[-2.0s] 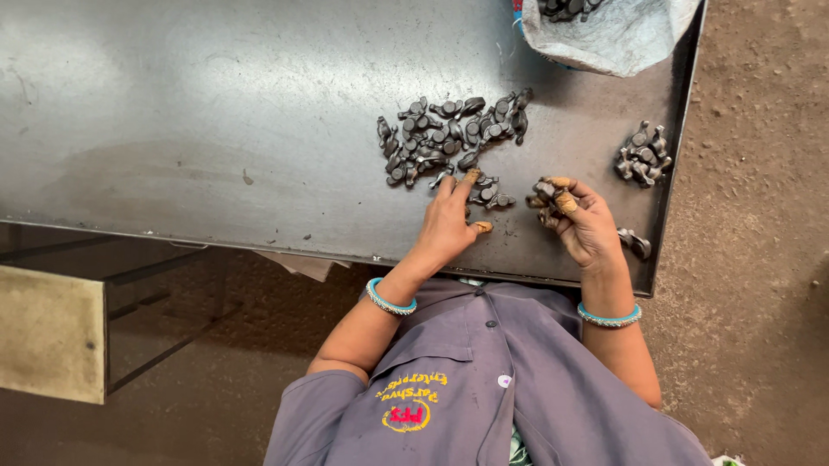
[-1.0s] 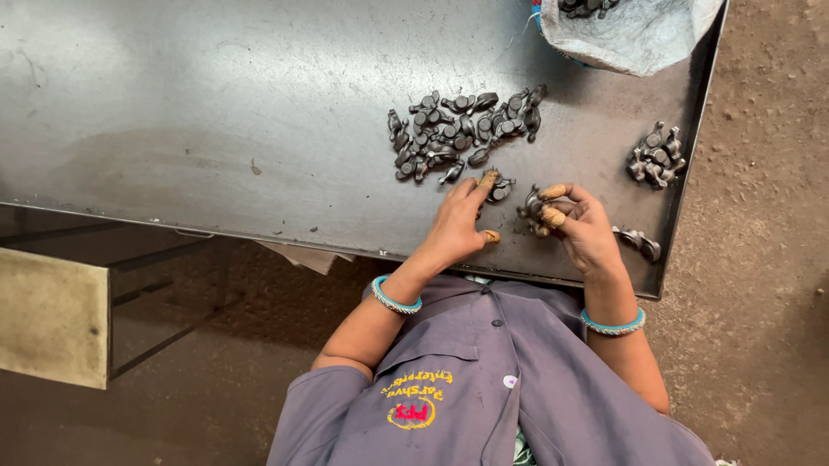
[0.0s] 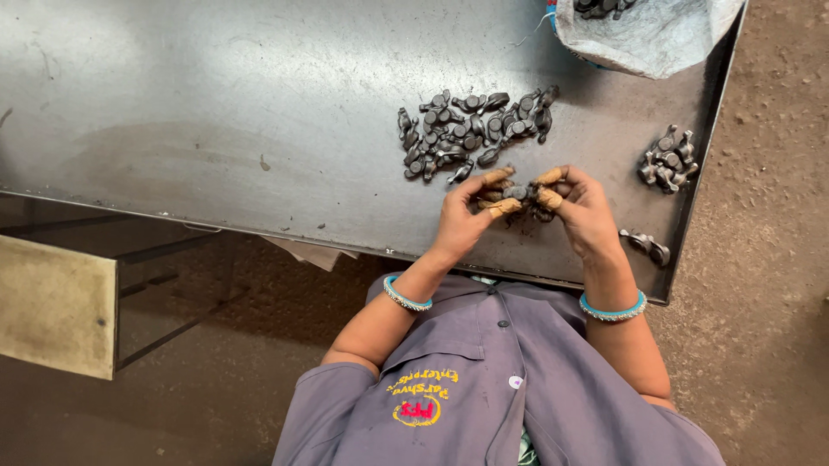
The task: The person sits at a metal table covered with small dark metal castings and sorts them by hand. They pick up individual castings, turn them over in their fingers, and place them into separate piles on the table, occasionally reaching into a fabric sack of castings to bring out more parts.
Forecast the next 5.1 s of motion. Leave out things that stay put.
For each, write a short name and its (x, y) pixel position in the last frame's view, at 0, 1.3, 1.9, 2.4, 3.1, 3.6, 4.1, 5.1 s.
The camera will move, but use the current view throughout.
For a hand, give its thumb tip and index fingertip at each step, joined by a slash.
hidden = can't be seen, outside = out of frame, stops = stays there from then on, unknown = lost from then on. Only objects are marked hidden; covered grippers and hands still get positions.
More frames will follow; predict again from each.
handful of dark castings: (523, 197) (557, 204) hidden hidden hidden hidden hidden hidden
handful of dark castings: hidden hidden hidden hidden (523, 161) (558, 195) (555, 169) hidden
handful of dark castings: hidden hidden hidden hidden hidden (496, 194) (496, 194) (528, 185)
left hand: (506, 206)/(508, 174) (444, 197)/(417, 133) (468, 216)/(447, 152) (483, 220)/(462, 162) (481, 214)/(466, 162) (490, 214)/(475, 159) stops
right hand: (543, 193)/(543, 182) (575, 195)/(559, 187) (501, 175)/(509, 143) (522, 179)/(533, 163) (534, 165)/(544, 127) (548, 203)/(569, 184) (566, 172)/(578, 143) (548, 189)/(546, 164)

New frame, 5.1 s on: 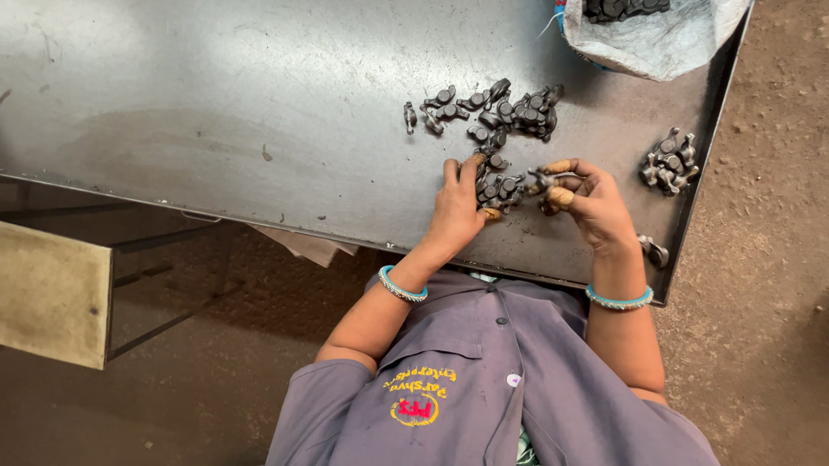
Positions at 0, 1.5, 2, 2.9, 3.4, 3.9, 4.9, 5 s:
handful of dark castings: (528, 185) (545, 208) (540, 228) (552, 218) hidden hidden hidden hidden
handful of dark castings: hidden hidden hidden hidden (484, 187) (484, 187) (496, 206) (505, 210)
left hand: (486, 209)/(476, 158) (520, 220)/(520, 194) (497, 205)/(497, 193) (484, 212)/(478, 178) (466, 203)/(455, 169) (460, 197)/(461, 162) (476, 203)/(475, 178) (485, 208)/(486, 186)
right hand: (549, 189)/(547, 164) (556, 212)/(562, 187) (538, 221)/(538, 212) (565, 215)/(561, 200) (578, 172)/(597, 140) (505, 209)/(525, 179) (510, 216)/(515, 196) (513, 216)/(521, 203)

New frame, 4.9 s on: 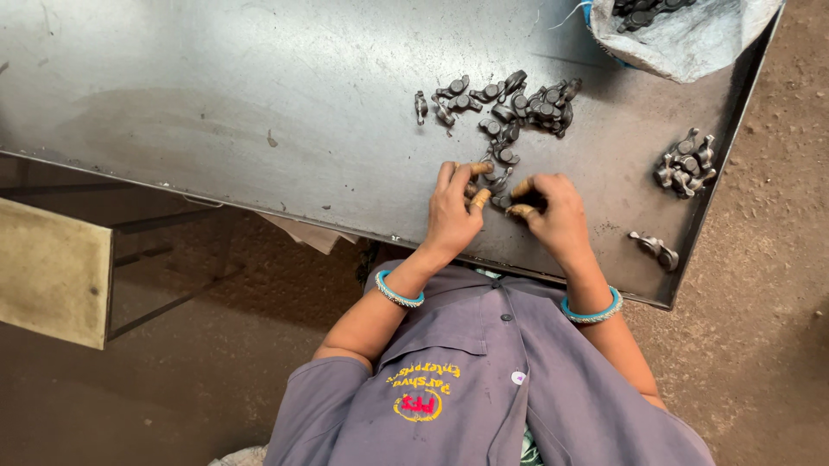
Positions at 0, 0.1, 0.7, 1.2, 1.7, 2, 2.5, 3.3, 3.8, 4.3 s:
handful of dark castings: (503, 201) (511, 204) (549, 197) hidden hidden hidden hidden hidden hidden hidden
handful of dark castings: hidden hidden hidden (507, 141) (552, 193) (564, 200) (561, 185) (556, 163) hidden hidden
handful of dark castings: hidden hidden hidden hidden (544, 110) (544, 110) (544, 110) (544, 110) (543, 113) (540, 172)
left hand: (483, 197)/(483, 171) (492, 202)/(493, 180) (510, 208)/(504, 180) (464, 161)/(445, 85) (476, 182)/(484, 141) (484, 200)/(493, 155) (483, 200)/(481, 153) (485, 197)/(482, 157) (486, 201)/(477, 155) (488, 192)/(492, 162)
right hand: (516, 211)/(522, 191) (519, 211)/(528, 198) (562, 185)/(566, 175) (514, 170)/(496, 157) (549, 200)/(572, 181) (577, 185)/(571, 174) (580, 179)/(564, 167) (570, 150)/(573, 144) (534, 132)/(541, 101) (534, 178)/(549, 161)

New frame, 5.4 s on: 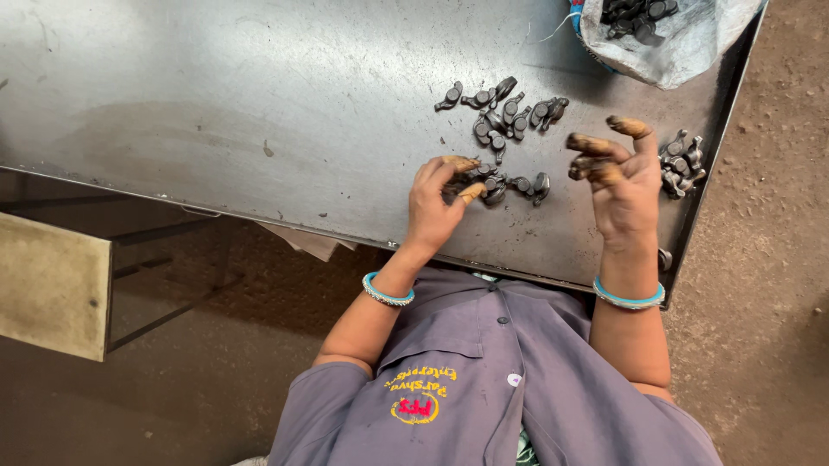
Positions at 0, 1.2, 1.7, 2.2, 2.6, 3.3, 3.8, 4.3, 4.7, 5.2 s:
dark metal casting: (540, 186) (540, 186) (550, 199) (554, 203) hidden hidden hidden hidden hidden hidden
handful of dark castings: (548, 113) (548, 113) (548, 113) (548, 113) (548, 118) (543, 195) (542, 218) (585, 166) hidden hidden
handful of dark castings: hidden hidden hidden hidden hidden hidden hidden hidden (535, 191) (559, 194)
left hand: (481, 188)/(472, 165) (484, 208)/(469, 167) (486, 206)/(472, 169) (497, 209)/(484, 169) (485, 152)/(483, 83) (504, 176)/(516, 136) (513, 200)/(517, 193) (486, 206)/(493, 189) (487, 208)/(479, 186) (491, 217)/(487, 197)
right hand: (596, 160)/(615, 130) (595, 165)/(621, 129) (547, 205)/(555, 186) (563, 197)/(558, 179) (558, 134)/(543, 101) (553, 201)/(560, 191) (554, 195)/(545, 195) (579, 169)/(588, 153) (530, 195)/(539, 178) (556, 206)/(577, 183)

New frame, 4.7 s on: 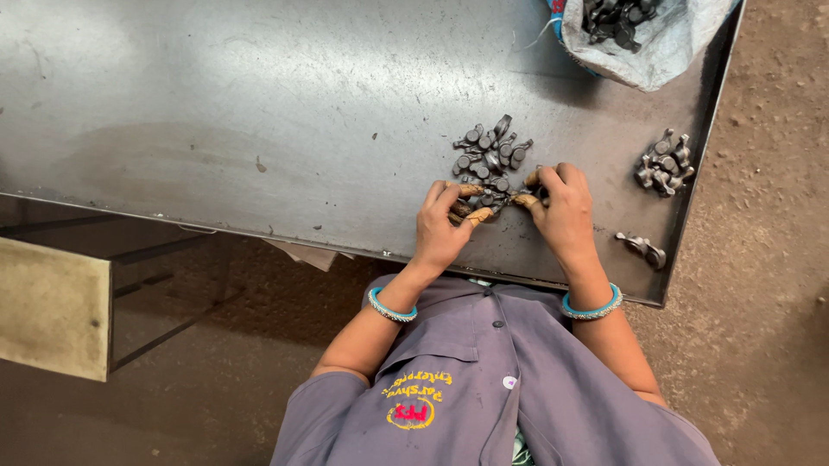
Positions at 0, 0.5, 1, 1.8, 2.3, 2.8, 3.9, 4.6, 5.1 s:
handful of dark castings: (528, 194) (553, 196) (543, 209) hidden hidden hidden hidden hidden hidden
handful of dark castings: hidden hidden hidden (538, 180) (553, 189) hidden hidden hidden hidden
handful of dark castings: hidden hidden hidden hidden (505, 128) (513, 119) (547, 198) hidden hidden
left hand: (482, 213)/(473, 191) (486, 222)/(481, 202) (498, 236)/(492, 216) (498, 235)/(492, 216) (498, 236)/(492, 215) (501, 233)/(496, 215) (500, 237)/(495, 218) (496, 233)/(483, 194) (490, 221)/(482, 183)
right hand: (524, 198)/(532, 181) (550, 208)/(571, 184) (543, 212)/(538, 190) (528, 185)/(546, 166) (569, 182)/(557, 168) (528, 140)/(510, 104) (553, 191)/(547, 176) (543, 202)/(549, 186) (546, 205)/(558, 188)

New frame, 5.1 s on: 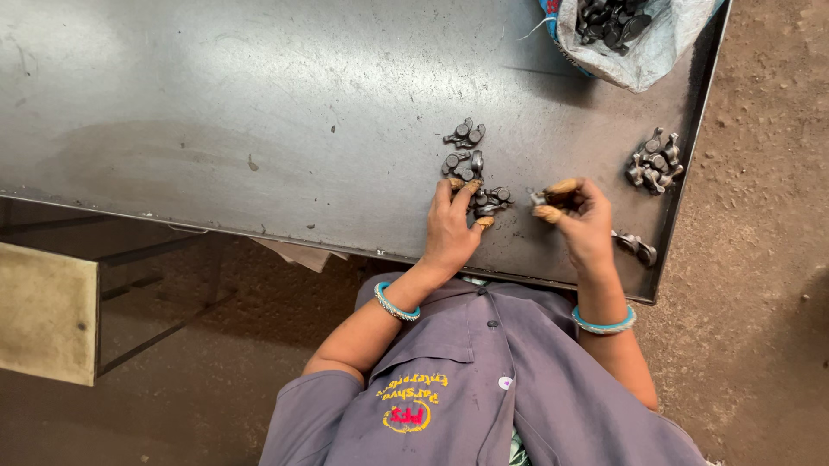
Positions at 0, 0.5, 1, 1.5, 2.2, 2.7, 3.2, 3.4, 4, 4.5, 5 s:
handful of dark castings: hidden (519, 191) (522, 189) (561, 197) hidden hidden hidden hidden hidden hidden hidden
handful of dark castings: hidden hidden hidden (483, 167) (483, 167) (483, 167) (483, 167) (490, 171) (510, 182) (558, 148) hidden
left hand: (484, 220)/(476, 182) (501, 218)/(498, 182) (471, 212)/(464, 182) (480, 215)/(472, 187) (465, 205)/(453, 174) (463, 191)/(459, 164) (481, 207)/(480, 188) (464, 187)/(456, 168) (496, 193)/(496, 180) (484, 184)/(479, 174) (473, 161)/(468, 122)
right hand: (539, 204)/(550, 187) (570, 196)/(555, 187) (530, 191)/(529, 166) (571, 198)/(575, 179) (581, 157)/(587, 127) (525, 191)/(528, 177) (511, 153)/(524, 129) (483, 161)/(487, 140) (529, 188)/(530, 164) (574, 147)/(582, 141) (494, 197)/(504, 172)

